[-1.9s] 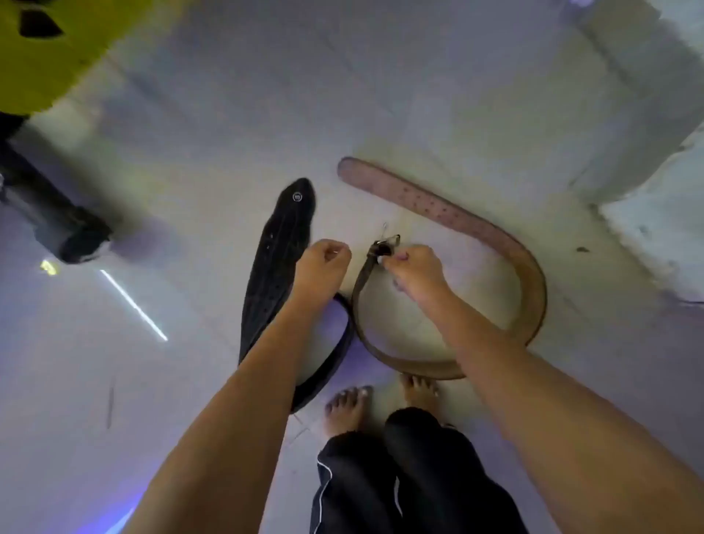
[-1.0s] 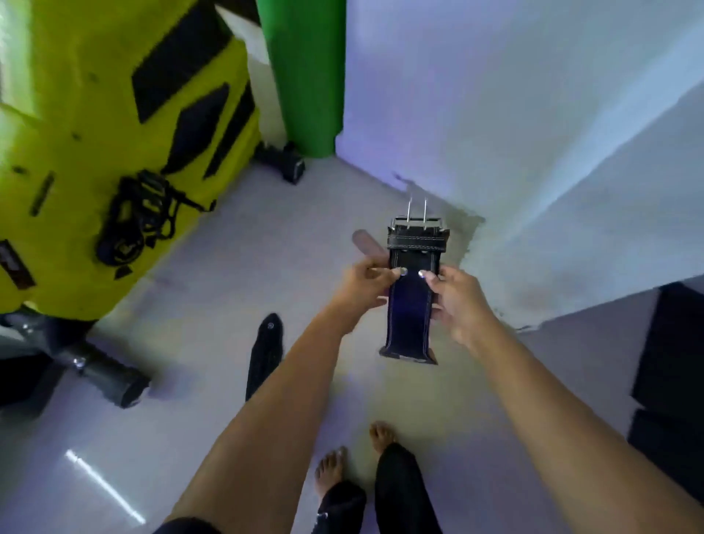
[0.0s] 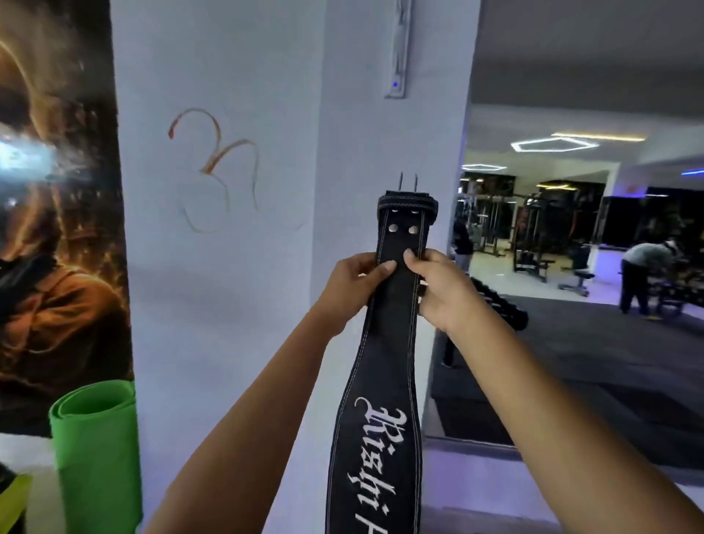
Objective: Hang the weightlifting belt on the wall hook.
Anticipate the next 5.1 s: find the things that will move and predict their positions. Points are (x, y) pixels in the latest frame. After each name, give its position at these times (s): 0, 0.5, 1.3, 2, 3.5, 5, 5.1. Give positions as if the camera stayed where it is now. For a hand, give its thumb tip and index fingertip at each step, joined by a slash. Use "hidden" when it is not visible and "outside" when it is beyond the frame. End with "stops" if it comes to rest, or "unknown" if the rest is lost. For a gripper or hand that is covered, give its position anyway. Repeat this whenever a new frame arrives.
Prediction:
black Rishi Fitness weightlifting belt with brown lining: (376, 462) (433, 438) (416, 458) (409, 461) (382, 445) (384, 283) (385, 275)
left hand: (392, 261)/(398, 259) (449, 281)/(456, 287) (412, 383)/(421, 382) (443, 209)/(456, 219) (412, 217)/(422, 206) (384, 55)/(386, 61) (383, 57)/(387, 64)
right hand: (400, 253)/(393, 252) (458, 200)/(454, 198) (445, 213)/(440, 208) (450, 244)/(444, 247) (412, 151)/(434, 166) (415, 53)/(413, 64) (412, 56)/(411, 68)

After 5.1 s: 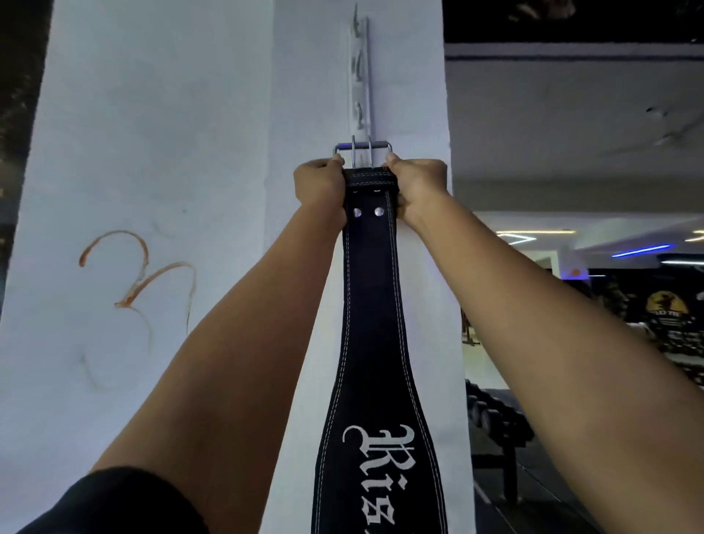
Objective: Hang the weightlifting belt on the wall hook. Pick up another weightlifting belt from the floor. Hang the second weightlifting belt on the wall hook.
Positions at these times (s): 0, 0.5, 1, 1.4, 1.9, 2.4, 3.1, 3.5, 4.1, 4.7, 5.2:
black Rishi Fitness weightlifting belt with brown lining: (377, 462) (382, 477) (351, 533) outside hidden hidden hidden hidden hidden hidden hidden
left hand: (342, 161)/(349, 169) (344, 179)/(343, 187) (352, 226)/(363, 245) (344, 286)/(343, 293) outside unknown
right hand: (379, 159)/(380, 171) (380, 172)/(390, 187) (385, 221)/(371, 237) (381, 295)/(398, 290) outside/(345, 522) unknown

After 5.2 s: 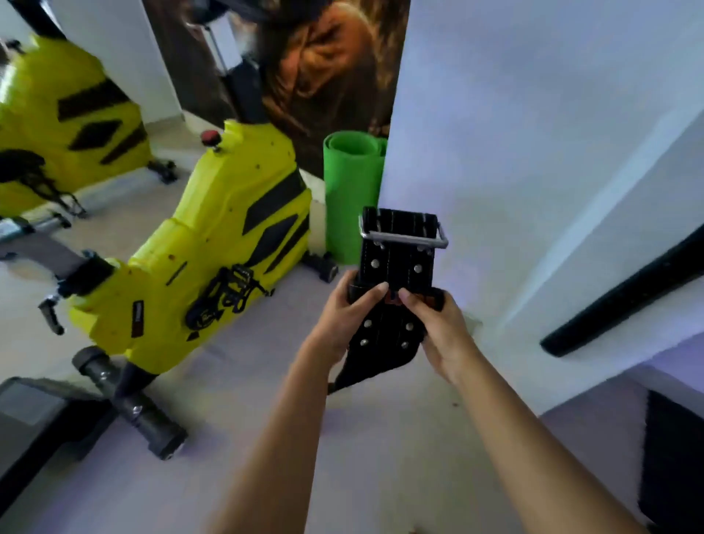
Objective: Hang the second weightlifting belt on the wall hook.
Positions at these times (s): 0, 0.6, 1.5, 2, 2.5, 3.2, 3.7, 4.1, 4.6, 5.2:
black USI weightlifting belt with red logo: (383, 344) outside outside outside outside outside outside outside outside outside
left hand: (385, 287)/(384, 276) outside outside outside outside outside unknown
right hand: (397, 295)/(397, 294) outside unknown

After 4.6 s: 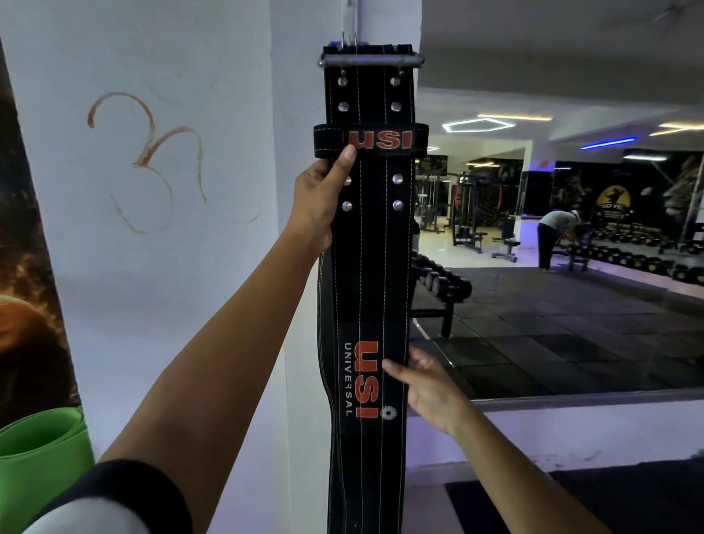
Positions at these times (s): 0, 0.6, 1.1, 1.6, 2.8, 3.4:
black USI weightlifting belt with red logo: (370, 325) (361, 339) (369, 349) (388, 358) (348, 220) (359, 190)
left hand: (354, 151)/(363, 163) (358, 183)/(364, 192) (339, 143)/(345, 126) (321, 100)/(325, 125) outside/(327, 9) outside
right hand: (383, 371)/(379, 351) (384, 150)/(380, 163) (383, 184)/(397, 194) (384, 217)/(391, 209) (370, 6)/(371, 16) outside/(370, 1)

